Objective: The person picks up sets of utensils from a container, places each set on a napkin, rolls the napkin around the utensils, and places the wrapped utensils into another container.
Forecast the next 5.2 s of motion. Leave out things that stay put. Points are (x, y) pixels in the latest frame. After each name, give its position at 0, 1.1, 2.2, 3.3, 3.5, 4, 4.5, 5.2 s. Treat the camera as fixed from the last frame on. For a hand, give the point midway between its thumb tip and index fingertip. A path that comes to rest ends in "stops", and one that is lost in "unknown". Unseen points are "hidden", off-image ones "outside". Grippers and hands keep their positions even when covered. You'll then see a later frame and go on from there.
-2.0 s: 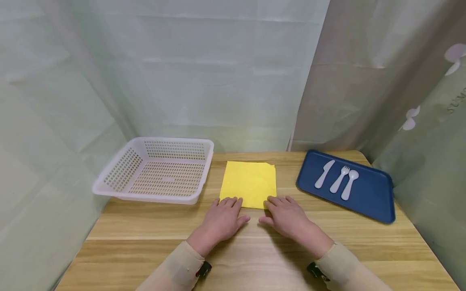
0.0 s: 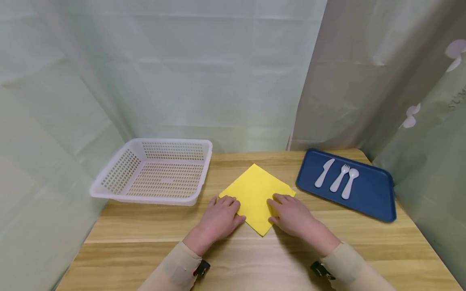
right hand: (262, 212) (267, 221) (269, 209) (303, 179) (308, 178) (316, 178) (317, 183) (316, 183)

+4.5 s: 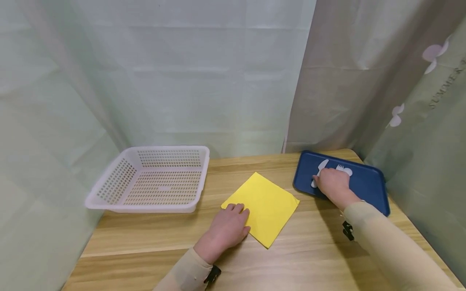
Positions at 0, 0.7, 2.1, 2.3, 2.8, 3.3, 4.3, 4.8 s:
white plastic knife: (319, 173) (318, 173) (318, 171) (317, 170) (304, 170) (293, 173) (271, 182) (264, 188)
right hand: (312, 183) (312, 183) (314, 184) (312, 184) (302, 184) (289, 187) (269, 197) (261, 201)

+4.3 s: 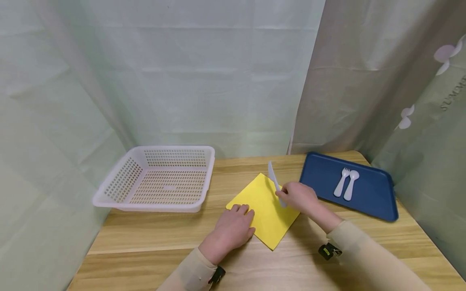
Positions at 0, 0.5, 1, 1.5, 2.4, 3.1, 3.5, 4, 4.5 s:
white plastic knife: (277, 184) (269, 189) (267, 192) (267, 194) (265, 194) stops
right hand: (274, 198) (266, 202) (263, 204) (263, 205) (259, 204) (258, 210) (257, 209) (256, 209) (258, 203)

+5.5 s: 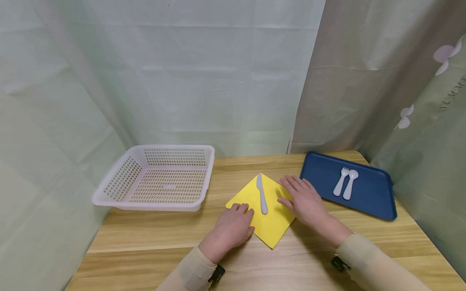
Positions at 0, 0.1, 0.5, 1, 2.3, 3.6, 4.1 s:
right hand: (273, 191) (275, 190) (284, 187) (295, 183) (315, 179) (331, 177) (331, 181)

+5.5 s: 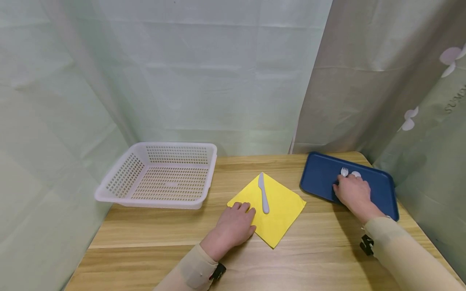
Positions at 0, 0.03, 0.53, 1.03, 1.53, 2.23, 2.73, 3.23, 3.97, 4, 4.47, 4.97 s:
white plastic fork: (341, 178) (342, 178) (338, 178) (337, 178) (335, 177) (334, 177) (334, 175) (332, 173) (323, 173) (322, 173) (317, 173) (309, 174)
right hand: (331, 186) (331, 186) (329, 185) (328, 184) (327, 185) (328, 184) (327, 182) (324, 181) (315, 180) (314, 180) (308, 181) (301, 182)

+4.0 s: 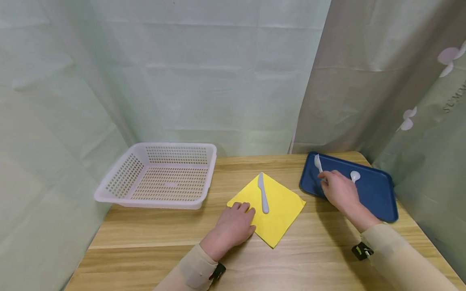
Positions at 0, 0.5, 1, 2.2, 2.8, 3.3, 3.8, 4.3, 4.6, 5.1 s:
white plastic fork: (321, 172) (316, 172) (308, 174) (287, 177) (286, 177) (285, 178) (283, 179) (278, 182) (277, 183) (274, 188)
right hand: (314, 180) (307, 180) (300, 182) (285, 186) (281, 185) (279, 186) (275, 186) (270, 189) (268, 192) (265, 189)

